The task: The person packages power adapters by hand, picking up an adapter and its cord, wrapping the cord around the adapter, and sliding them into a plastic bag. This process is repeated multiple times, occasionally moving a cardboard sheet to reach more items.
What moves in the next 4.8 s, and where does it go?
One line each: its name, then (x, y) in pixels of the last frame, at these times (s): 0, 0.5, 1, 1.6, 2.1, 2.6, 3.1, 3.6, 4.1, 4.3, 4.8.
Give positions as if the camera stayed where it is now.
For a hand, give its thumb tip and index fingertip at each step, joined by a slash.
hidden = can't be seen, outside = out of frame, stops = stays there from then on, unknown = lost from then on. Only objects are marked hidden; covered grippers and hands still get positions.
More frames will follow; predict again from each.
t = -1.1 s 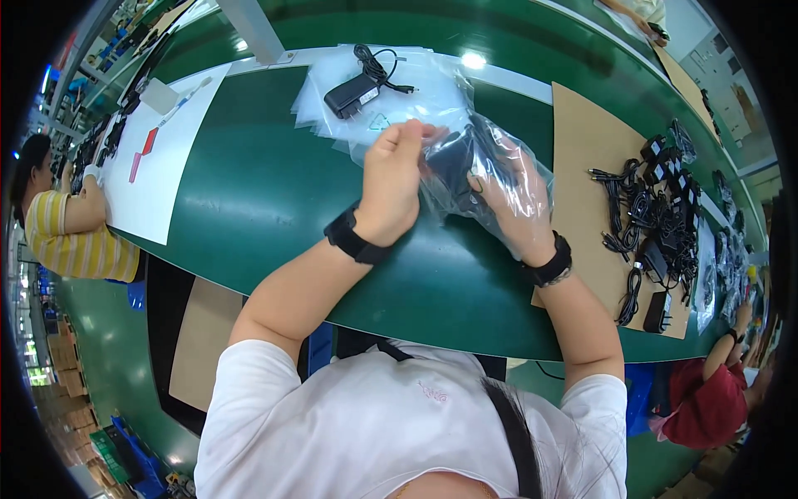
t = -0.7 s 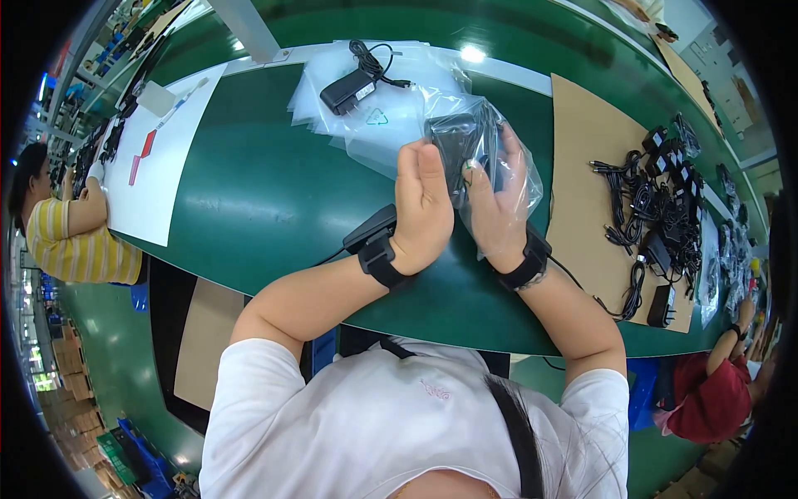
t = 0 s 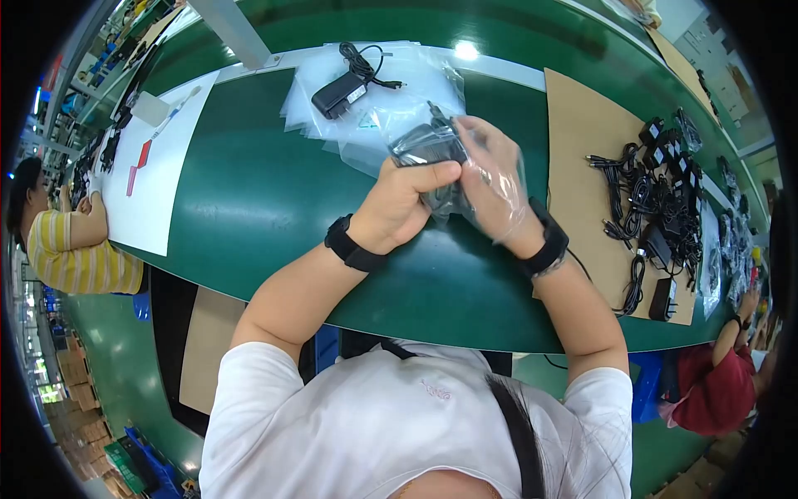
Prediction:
black power adapter in clear plastic bag: (433, 152) (420, 146) (424, 139) (455, 194) (453, 168) (447, 171) (416, 183) (471, 31) (517, 17) stops
left hand: (458, 168)/(460, 140) (431, 144)/(435, 114) (440, 153)/(442, 109) (453, 147)/(438, 162) (442, 132)/(444, 139) (432, 129)/(446, 123) (434, 130)/(428, 143) (379, 106)/(371, 98) (378, 115)/(373, 113) (403, 119)/(397, 120) (404, 123)/(400, 126)
right hand: (464, 162)/(456, 125) (501, 141)/(517, 92) (517, 157)/(475, 109) (487, 140)/(465, 149) (491, 144)/(478, 159) (493, 136)/(460, 142) (494, 140)/(465, 128) (509, 33)/(502, 28) (567, 50)/(574, 36) (643, 119)/(652, 113) (693, 89)/(693, 76)

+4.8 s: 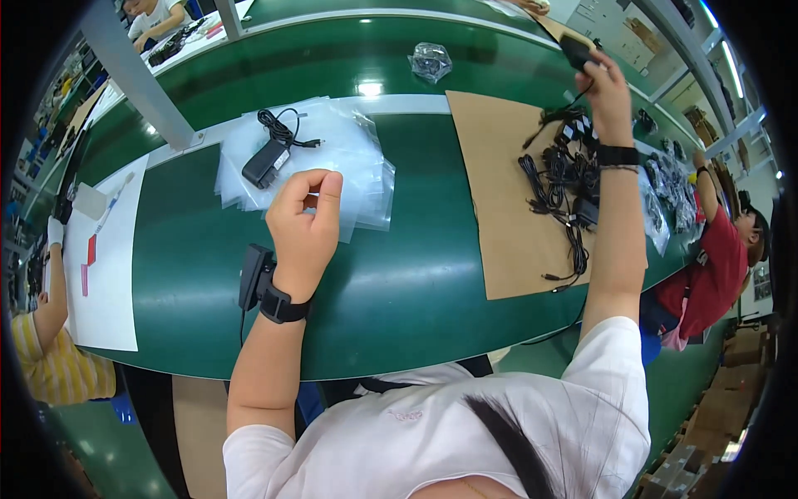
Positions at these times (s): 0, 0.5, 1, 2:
black power adapter with cord: (579, 54) (301, 152) (281, 164) (292, 199)
left hand: (332, 177)/(328, 181) (278, 126)/(317, 106) (287, 150)/(288, 127) (337, 201)/(298, 157)
right hand: (587, 64)/(585, 51) (389, 224)/(365, 122) (381, 164)/(359, 147) (373, 185)/(352, 208)

